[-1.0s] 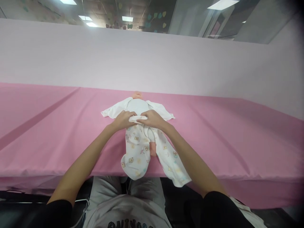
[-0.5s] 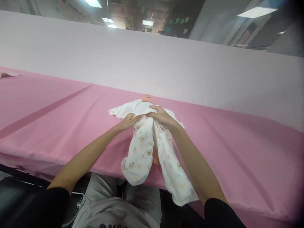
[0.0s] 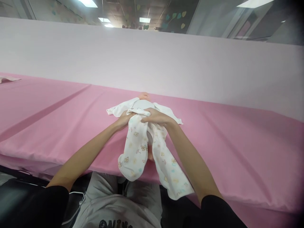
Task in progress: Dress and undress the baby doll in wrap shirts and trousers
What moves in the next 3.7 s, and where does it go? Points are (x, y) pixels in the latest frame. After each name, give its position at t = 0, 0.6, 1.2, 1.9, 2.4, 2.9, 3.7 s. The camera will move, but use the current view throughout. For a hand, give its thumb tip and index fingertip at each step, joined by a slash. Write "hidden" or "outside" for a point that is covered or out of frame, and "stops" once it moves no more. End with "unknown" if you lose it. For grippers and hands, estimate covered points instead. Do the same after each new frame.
white patterned baby trousers: (151, 146) (153, 145) (153, 141) (155, 140) (155, 138) stops
right hand: (142, 121)/(142, 119) (140, 123)/(137, 118) (143, 124)/(137, 113) (144, 123)/(144, 120) (138, 119)/(136, 117) (139, 108)/(138, 109) (144, 121)/(146, 117)

